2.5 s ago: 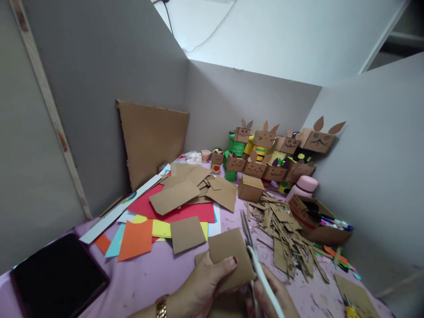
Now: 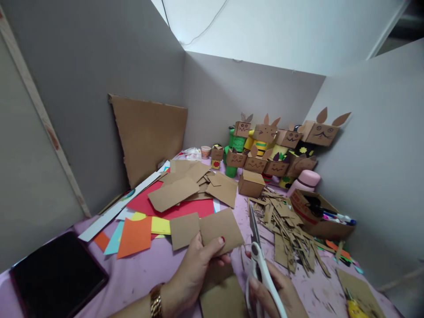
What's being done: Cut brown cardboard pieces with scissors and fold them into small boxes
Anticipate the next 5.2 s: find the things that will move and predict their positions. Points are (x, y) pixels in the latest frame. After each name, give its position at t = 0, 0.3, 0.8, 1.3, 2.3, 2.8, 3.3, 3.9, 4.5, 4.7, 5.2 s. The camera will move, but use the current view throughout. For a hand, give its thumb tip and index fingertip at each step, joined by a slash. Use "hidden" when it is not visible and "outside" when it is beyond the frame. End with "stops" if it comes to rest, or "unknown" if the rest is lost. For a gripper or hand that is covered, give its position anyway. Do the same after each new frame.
white-handled scissors: (257, 251) (259, 251) (268, 244) (254, 253) (269, 247) (267, 247) (268, 241) (253, 247) stops
brown cardboard square: (221, 232) (227, 237) (247, 265) (245, 267) (238, 276) (236, 280) (229, 254) (218, 241) (215, 236) (216, 235) (247, 282)
stack of brown cardboard squares: (224, 300) (224, 300) (224, 300) (224, 300) (224, 300) (224, 300) (224, 300) (224, 300) (239, 293) (241, 293) (252, 276)
left hand: (225, 238)/(223, 237) (230, 239)/(228, 242) (230, 252)/(239, 244) (234, 260)/(237, 266) (239, 259)/(232, 251) (221, 234)/(229, 242) (228, 238)/(224, 225) (214, 223)/(210, 220) (211, 218)/(206, 215) (212, 219)/(206, 216) (240, 270)/(248, 273)
right hand: (253, 277)/(245, 260) (250, 277)/(246, 261) (265, 267)/(254, 265) (256, 262)/(254, 291) (258, 279)/(251, 257) (257, 274)/(253, 259) (259, 263)/(263, 248) (237, 316)/(235, 261) (256, 298)/(247, 299) (259, 298)/(247, 297) (257, 271)/(251, 274)

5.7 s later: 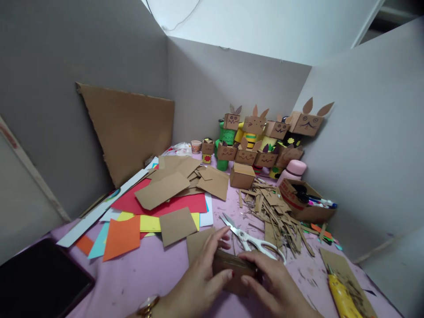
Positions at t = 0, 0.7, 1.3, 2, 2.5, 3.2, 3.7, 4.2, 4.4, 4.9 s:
brown cardboard square: (235, 273) (231, 276) (231, 277) (231, 278) (235, 277) (231, 278) (234, 283) (238, 276) (239, 271) (245, 295)
stack of brown cardboard squares: (235, 267) (230, 268) (228, 270) (230, 271) (232, 272) (222, 276) (226, 280) (234, 271) (237, 266) (245, 286)
left hand: (228, 273)/(230, 232) (223, 287)/(224, 237) (222, 288)/(222, 242) (220, 288)/(222, 244) (223, 258)/(234, 241) (233, 311)/(249, 251) outside/(260, 251) (242, 299)/(242, 262) (234, 273)/(233, 267) (239, 298)/(242, 293)
right hand: (244, 279)/(236, 260) (242, 292)/(233, 263) (243, 292)/(235, 256) (243, 289)/(254, 299) (253, 281)/(251, 289) (245, 292)/(241, 247) (240, 296)/(234, 260) (238, 291)/(239, 252) (243, 304)/(245, 241) (254, 260)/(244, 259)

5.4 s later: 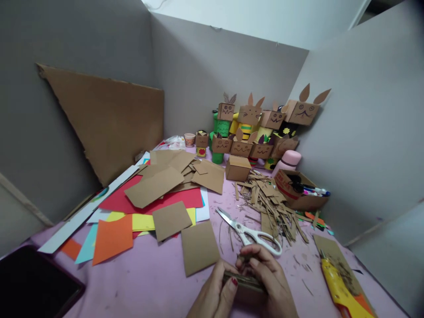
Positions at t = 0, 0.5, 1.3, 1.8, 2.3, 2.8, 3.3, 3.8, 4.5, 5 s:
brown cardboard square: (245, 291) (239, 286) (246, 289) (244, 288) (243, 287) (228, 261) (229, 246) (236, 251) (235, 262) (237, 245)
stack of brown cardboard squares: (245, 284) (238, 280) (251, 283) (255, 283) (260, 285) (240, 261) (245, 252) (253, 258) (252, 265) (260, 254)
left hand: (236, 278)/(241, 280) (237, 279)/(240, 284) (225, 277)/(230, 268) (232, 272)/(239, 279) unknown
right hand: (251, 257)/(243, 255) (245, 266)/(234, 257) (271, 257)/(258, 242) (252, 262)/(254, 247) (257, 258)/(248, 251) (238, 269)/(227, 248) (254, 240)/(238, 246) (243, 247)/(240, 248) unknown

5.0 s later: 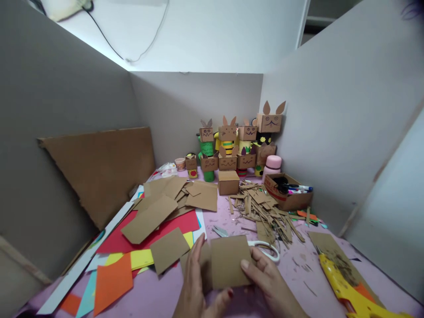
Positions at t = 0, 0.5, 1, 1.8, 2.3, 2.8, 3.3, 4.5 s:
brown cardboard square: (231, 261) (220, 257) (180, 234) (227, 263) (223, 274) (223, 265) (227, 262) (207, 244)
stack of brown cardboard squares: (231, 263) (224, 263) (186, 305) stops
left hand: (225, 288)/(205, 242) (215, 262)/(216, 249) (179, 241)/(182, 248) (207, 269)/(217, 252) (215, 265)/(211, 267) (219, 268)/(220, 251) (217, 278)/(208, 244) (205, 252)/(200, 246)
right hand: (241, 263)/(235, 252) (243, 257)/(233, 256) (235, 267)/(235, 247) (236, 263)/(233, 277) (242, 251)/(231, 269) (237, 259)/(235, 268) (241, 256)/(239, 258) (254, 264)/(245, 248)

